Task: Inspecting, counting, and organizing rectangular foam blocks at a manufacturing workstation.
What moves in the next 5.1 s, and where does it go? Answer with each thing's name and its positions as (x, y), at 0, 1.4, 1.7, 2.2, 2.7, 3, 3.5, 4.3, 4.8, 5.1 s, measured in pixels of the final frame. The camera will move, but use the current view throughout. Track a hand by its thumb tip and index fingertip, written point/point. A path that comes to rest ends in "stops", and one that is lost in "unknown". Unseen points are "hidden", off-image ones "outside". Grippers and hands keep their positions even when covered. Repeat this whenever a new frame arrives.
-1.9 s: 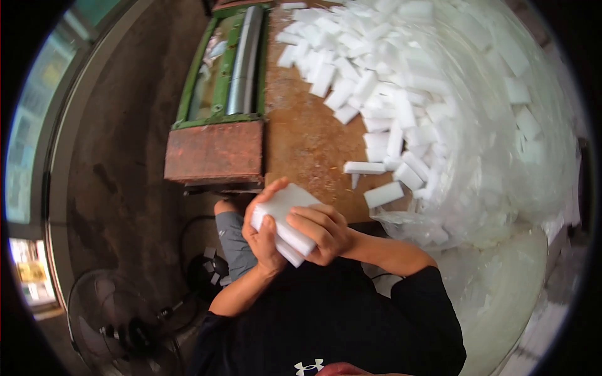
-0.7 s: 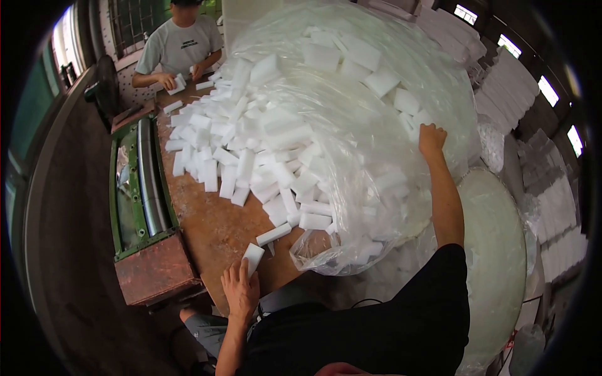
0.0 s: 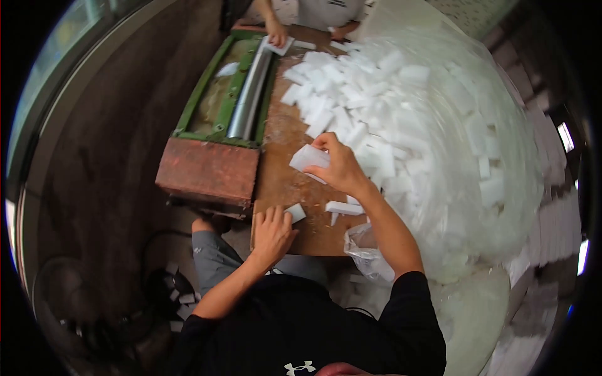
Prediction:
narrow white foam block: (293, 214) (290, 207) (283, 204) (264, 213) (256, 217) (256, 223) (251, 234) (281, 224) hidden hidden
pair of square white foam pieces: (309, 162) (237, 116) (250, 111) (291, 205) (285, 213) (289, 227) (284, 239) (288, 241) (512, 335) hidden
narrow white foam block: (344, 208) (344, 208) (344, 208) (344, 208) (344, 208) (344, 208) (344, 208) (344, 208) (341, 208) (319, 203)
left hand: (293, 230)/(287, 219) (297, 218)/(291, 195) (284, 210)/(280, 193) (246, 197)/(255, 184) (246, 205)/(253, 191) (247, 221)/(252, 203) (245, 248)/(250, 220) (271, 245)/(277, 202) (328, 212)/(338, 193) (303, 210)/(310, 199)
right hand: (306, 168)/(316, 139) (233, 122)/(241, 114) (240, 101)/(243, 105) (288, 194)/(292, 194) (283, 205)/(287, 201) (286, 228)/(290, 212) (279, 256)/(290, 232) (296, 252)/(301, 235) (494, 268)/(498, 247) (484, 184)/(496, 196)

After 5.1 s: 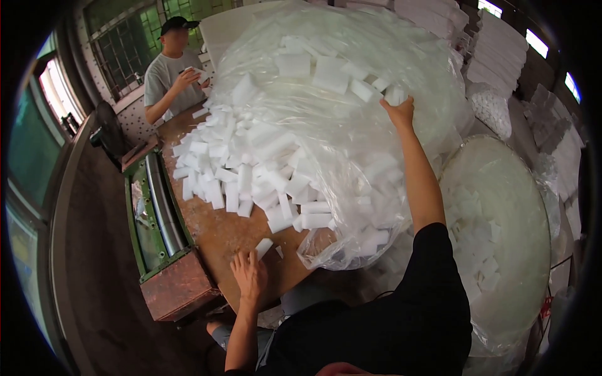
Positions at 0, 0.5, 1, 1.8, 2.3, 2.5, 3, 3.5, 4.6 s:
narrow white foam block: (262, 248) (261, 272) (256, 274) (251, 270) (251, 270) (252, 270) (251, 270) (221, 287) (216, 300)
pair of square white foam pieces: (396, 96) (264, 178) (217, 251) (213, 250) (185, 226) (180, 228) (163, 237) (193, 240) (229, 286)
left hand: (258, 262)/(254, 251) (270, 281)/(256, 261) (262, 279)/(246, 265) (258, 275)/(243, 264) (259, 275)/(243, 265) (260, 275)/(243, 264) (259, 274)/(241, 264) (209, 287)/(214, 279) (204, 299)/(208, 285)
right hand: (385, 98)/(406, 94) (279, 189)/(263, 152) (233, 253)/(216, 243) (227, 249)/(212, 241) (190, 231)/(185, 221) (185, 231)/(181, 225) (169, 243)/(166, 236) (187, 234)/(188, 234) (223, 284)/(229, 279)

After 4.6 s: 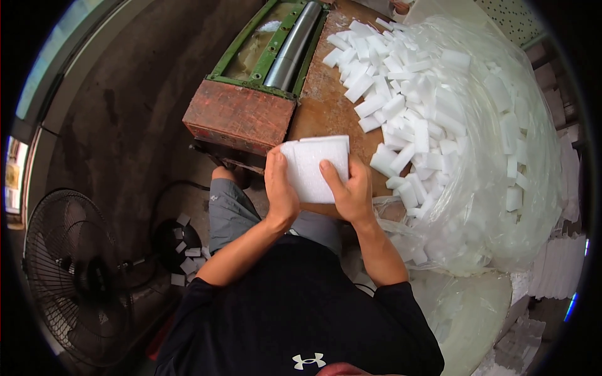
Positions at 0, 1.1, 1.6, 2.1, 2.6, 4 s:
narrow white foam block: (288, 166) (286, 180) (289, 189) (394, 193) hidden hidden
pair of square white foam pieces: (320, 169) (319, 196) (317, 206) (411, 214) hidden hidden
pair of square white foam pieces: (514, 198) (514, 198) (514, 198) (514, 198) (514, 198) (328, 122)
left hand: (277, 152)/(289, 145) (276, 196)/(288, 164) (282, 202)/(310, 168) (358, 183)/(354, 152) (378, 144)/(394, 129) (320, 184)/(330, 163)
right hand: (319, 162)/(322, 162) (311, 213)/(324, 194) (313, 232)/(313, 209) (396, 226)/(429, 209) (506, 195)/(520, 197) (329, 135)/(333, 120)

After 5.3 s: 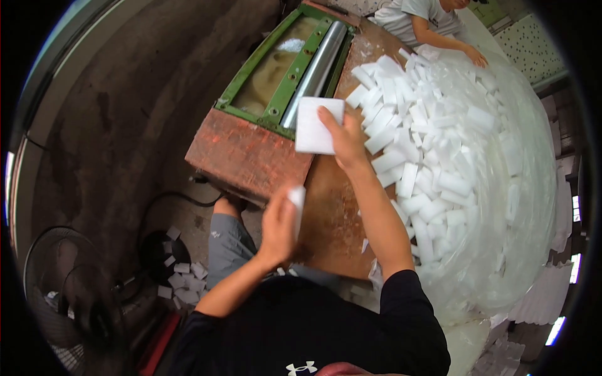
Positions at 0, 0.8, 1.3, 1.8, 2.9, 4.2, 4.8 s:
narrow white foam block: (296, 207) (300, 222) (313, 252) (318, 247) hidden hidden hidden
pair of square white foam pieces: (319, 125) (334, 229) (347, 269) (345, 265) hidden hidden hidden
pair of square white foam pieces: hidden hidden hidden hidden hidden (499, 213) (402, 233)
left hand: (291, 201)/(292, 182) (293, 204)/(302, 184) (302, 264)/(306, 217) (322, 273)/(317, 217) (348, 208)/(355, 187) (350, 211)/(355, 190) (377, 202)/(394, 178)
right hand: (319, 109)/(314, 113) (340, 219)/(338, 216) (342, 279)/(351, 255) (328, 273)/(348, 265) (484, 287)/(488, 282) (507, 214)/(520, 199) (399, 244)/(417, 233)

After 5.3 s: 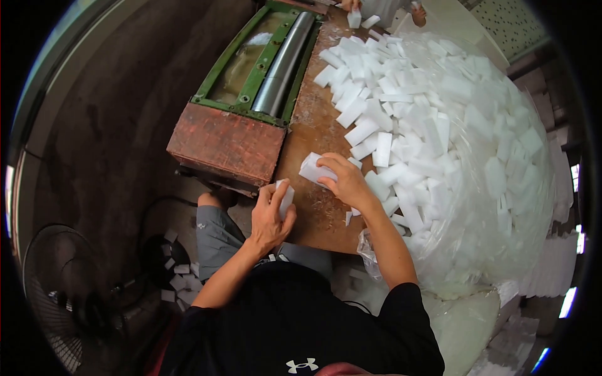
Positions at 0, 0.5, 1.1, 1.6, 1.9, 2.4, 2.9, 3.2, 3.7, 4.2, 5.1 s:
narrow white foam block: (284, 196) (298, 196) (298, 194) (248, 191) (268, 197) (264, 207) (269, 217) (267, 216) (272, 201) (315, 195) hidden
pair of square white foam pieces: (317, 169) (300, 111) (267, 88) (282, 132) (300, 192) (298, 204) (306, 228) (303, 232) (298, 218) (340, 204) (457, 361)
left hand: (291, 205)/(286, 178) (301, 206)/(301, 185) (300, 206)/(300, 184) (241, 184)/(241, 164) (248, 182)/(257, 162) (256, 193)/(264, 171) (261, 225)/(265, 194) (269, 245)/(266, 196) (273, 213)/(275, 179) (302, 223)/(311, 169) (328, 181)/(338, 162)
right hand: (319, 181)/(319, 165) (296, 119)/(307, 113) (260, 94)/(269, 86) (280, 116)/(279, 123) (305, 177)/(302, 178) (304, 194)/(302, 189) (310, 234)/(316, 215) (298, 249)/(307, 227) (289, 231)/(296, 216) (343, 194)/(345, 176) (489, 232)/(501, 226)

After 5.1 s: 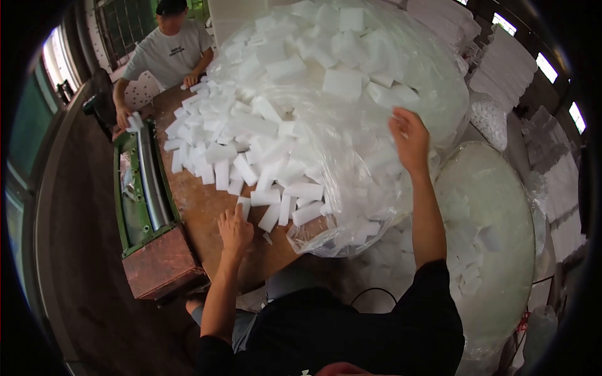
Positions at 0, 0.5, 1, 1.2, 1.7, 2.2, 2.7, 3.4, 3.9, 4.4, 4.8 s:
narrow white foam block: (243, 208) (228, 243) (230, 242) (235, 245) (224, 245) (223, 244) (193, 269) (198, 276) (192, 281) (192, 293) (187, 294)
pair of square white foam pieces: (384, 96) (345, 80) (211, 216) (212, 217) (167, 199) (146, 212) (195, 235) (213, 261) (214, 272) (214, 285) (209, 293)
left hand: (242, 223)/(236, 205) (229, 260)/(222, 245) (233, 252)/(225, 244) (244, 250)/(232, 243) (238, 246)/(223, 235) (235, 246)/(218, 234) (180, 263)/(180, 253) (186, 268)/(187, 254) (190, 283)/(186, 264) (197, 304)/(190, 274) (197, 310)/(184, 271)
right hand: (388, 122)/(394, 104) (344, 99)/(344, 69) (220, 219)/(208, 204) (220, 223)/(214, 211) (172, 204)/(174, 193) (151, 219)/(152, 207) (187, 224)/(192, 227) (206, 254)/(213, 249) (218, 275)/(213, 258) (225, 297)/(217, 275) (231, 295)/(217, 284)

